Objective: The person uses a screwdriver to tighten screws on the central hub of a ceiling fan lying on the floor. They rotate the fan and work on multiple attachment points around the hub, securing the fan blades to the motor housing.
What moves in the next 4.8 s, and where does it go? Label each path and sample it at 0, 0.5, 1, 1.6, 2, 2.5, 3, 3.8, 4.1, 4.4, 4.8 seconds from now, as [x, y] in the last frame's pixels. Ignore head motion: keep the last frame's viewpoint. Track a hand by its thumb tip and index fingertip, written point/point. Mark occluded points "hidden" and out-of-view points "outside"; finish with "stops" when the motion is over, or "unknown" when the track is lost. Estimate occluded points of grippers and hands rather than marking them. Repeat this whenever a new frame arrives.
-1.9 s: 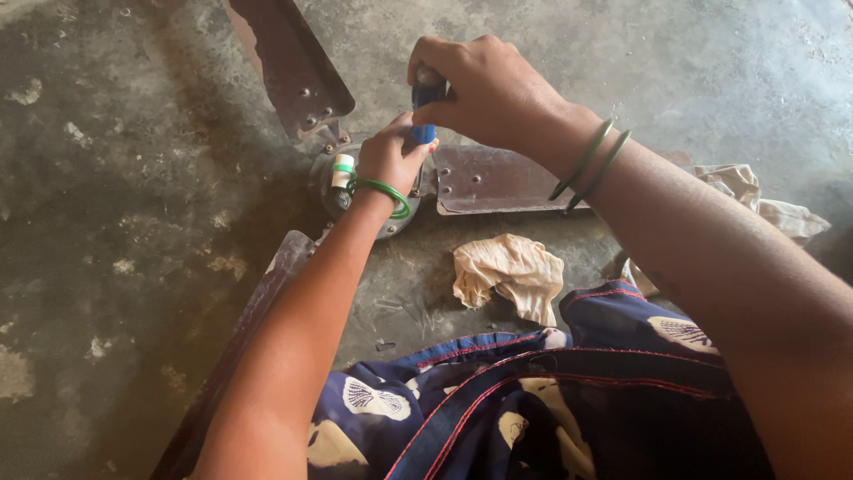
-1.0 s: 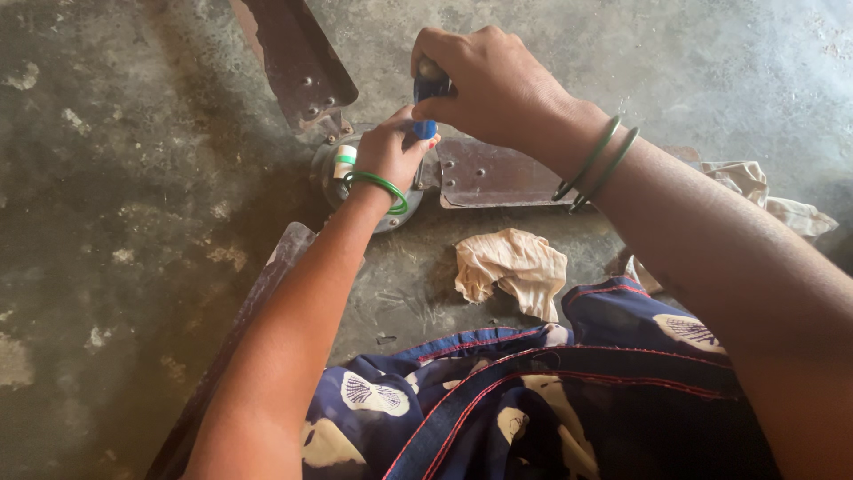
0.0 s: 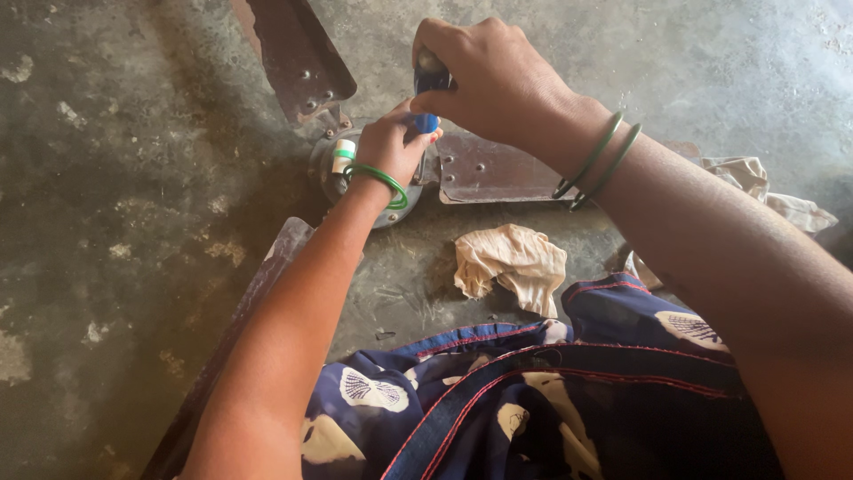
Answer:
blue-handled screwdriver: [425, 121] [431, 130] [425, 177] [424, 165] [429, 169] hidden hidden hidden hidden hidden [434, 156]
left hand: [437, 132]/[433, 123] [442, 139]/[427, 109] [395, 195]/[401, 170] [397, 207]/[404, 180] [402, 208]/[408, 183] [412, 190]/[399, 178] [405, 234]/[388, 199] [408, 222]/[404, 213] [398, 219]/[394, 210] [423, 206]/[421, 194] [418, 195]/[418, 180]
right hand: [419, 108]/[435, 64] [425, 117]/[439, 77] [453, 185]/[455, 171] [456, 183]/[455, 170] [455, 175]/[453, 162] [418, 194]/[426, 189] [432, 226]/[446, 223] [427, 215]/[428, 215] [437, 162]/[439, 165] [405, 147]/[407, 140] [429, 183]/[398, 139]

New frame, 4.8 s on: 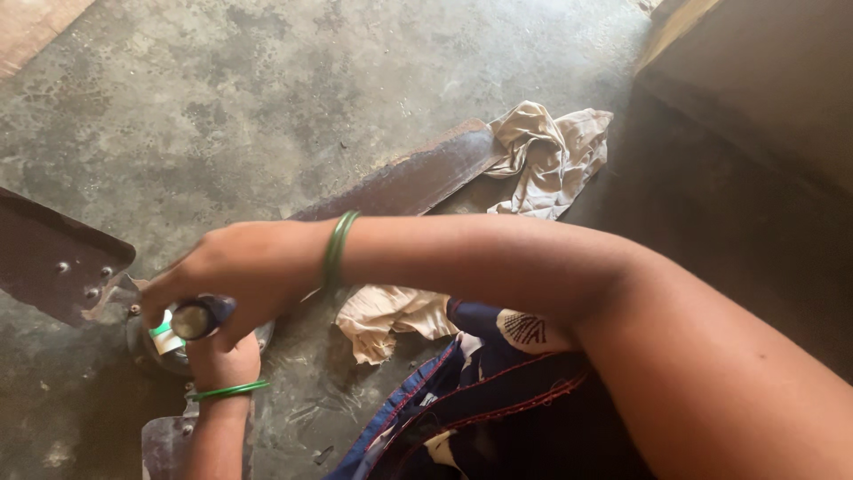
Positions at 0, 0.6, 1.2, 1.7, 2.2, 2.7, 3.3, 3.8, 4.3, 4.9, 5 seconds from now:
blue-handled screwdriver: [208, 315] [178, 295] [182, 318] [194, 330] [196, 326] [236, 336] [71, 345] [95, 280] [112, 284] stops
left hand: [246, 310]/[236, 294] [175, 315]/[106, 273] [141, 272]/[169, 305] [141, 296]/[158, 323] [158, 301]/[176, 332] [275, 302]/[263, 322] outside/[3, 314] [59, 211]/[54, 262] [38, 206]/[37, 253] [18, 197]/[19, 245] [13, 197]/[16, 244]
right hand: [221, 344]/[146, 328] [187, 322]/[158, 276] [196, 342]/[182, 311] [292, 311]/[255, 268] [288, 307]/[263, 277] [294, 304]/[263, 275] [203, 340]/[149, 297] [137, 293]/[155, 275] [131, 299]/[123, 262] [124, 302]/[150, 280] [125, 302]/[158, 280]

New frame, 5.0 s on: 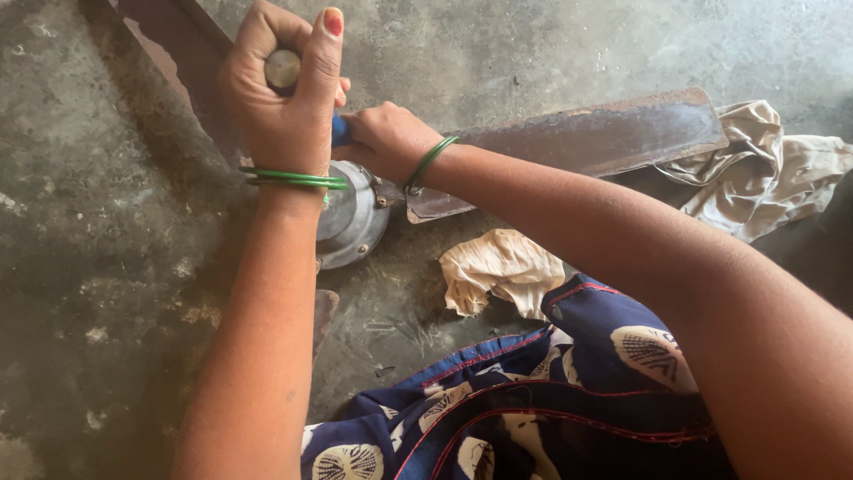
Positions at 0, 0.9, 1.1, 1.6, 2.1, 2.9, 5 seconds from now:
blue-handled screwdriver: [339, 129] [341, 136] [349, 143] [333, 95] [339, 114] [312, 100] [336, 83]
left hand: [332, 17]/[315, 62] [338, 38]/[318, 76] [360, 55]/[334, 88] [384, 72]/[343, 68] [380, 106]/[376, 55] [354, 250]/[344, 216] [376, 257]/[359, 210]
right hand: [332, 156]/[357, 148] [338, 163]/[352, 154] [354, 180]/[353, 146] [324, 139]/[319, 120] [316, 139]/[310, 116] [253, 115]/[291, 109] [279, 110]/[293, 93]

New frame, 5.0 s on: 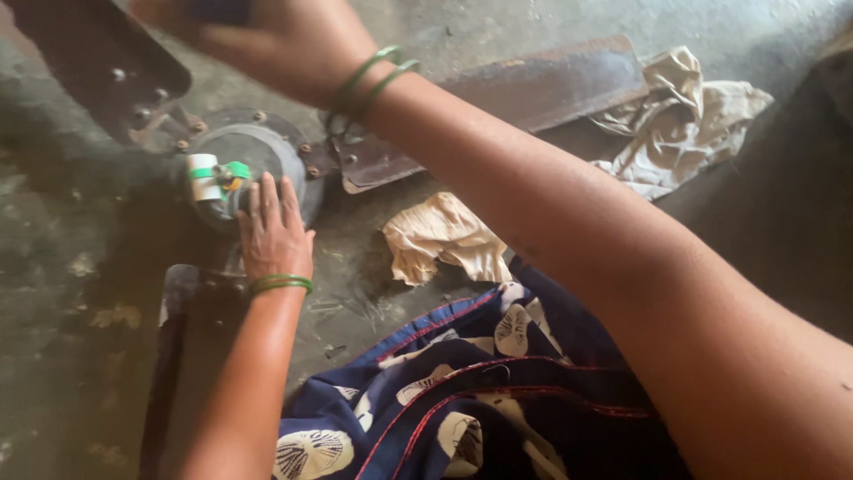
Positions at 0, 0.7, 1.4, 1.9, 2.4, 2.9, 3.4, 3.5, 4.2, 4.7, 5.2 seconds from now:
blue-handled screwdriver: [224, 11] [389, 85] [421, 75] [434, 81] [426, 71] [420, 66] [399, 71] [383, 47] [98, 66] [36, 93] [17, 113]
three-blade ceiling fan: [249, 176] [231, 177] [215, 180] [217, 173] [217, 188] [222, 193] [207, 190] [207, 184] [250, 173] [255, 177] [259, 185]
left hand: [307, 229]/[281, 177] [327, 240]/[312, 187] [301, 225]/[309, 186] [292, 228]/[308, 186] [197, 233]/[114, 213] [208, 271]/[180, 268] [205, 268]/[192, 272] [198, 262]/[180, 261] [187, 164]/[163, 150] [195, 162]/[181, 139] [204, 166]/[192, 143]
right hand: [147, 42]/[167, 23] [376, 147]/[367, 139] [383, 116]/[359, 85] [392, 125]/[376, 98] [397, 126]/[379, 112] [382, 119]/[363, 111] [350, 134]/[342, 120] [321, 111]/[318, 95] [35, 35]/[63, 24] outside outside

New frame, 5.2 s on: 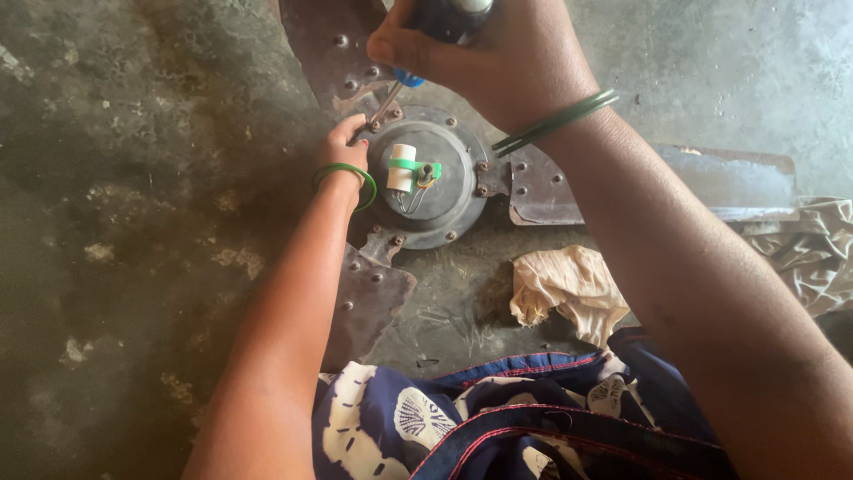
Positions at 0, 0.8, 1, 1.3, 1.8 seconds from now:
right hand: [377, 43]/[394, 40] [391, 32]/[407, 23] [386, 32]/[392, 17] [388, 36]/[391, 22] [399, 43]/[408, 21]

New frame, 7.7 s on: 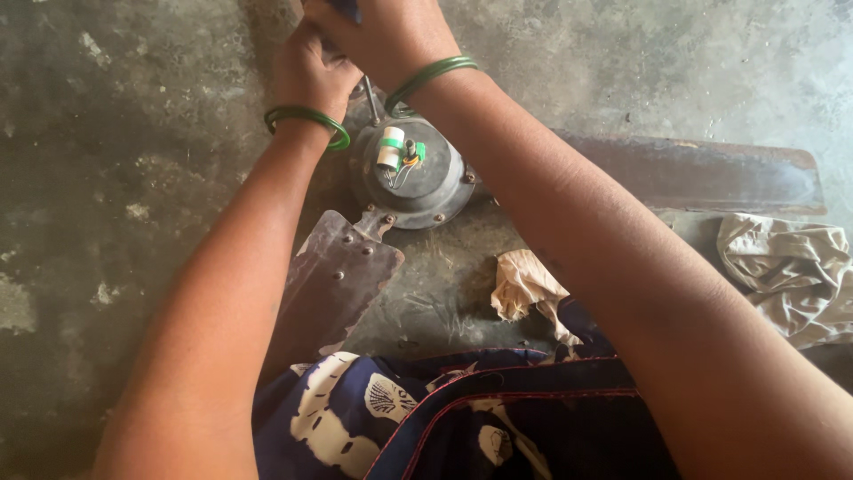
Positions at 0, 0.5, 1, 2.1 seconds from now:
blue-handled screwdriver: [355, 56] [353, 58] [354, 58] [345, 33]
left hand: [366, 45]/[350, 24] [364, 55]/[354, 37] [365, 51]/[345, 31] [360, 63]/[344, 51]

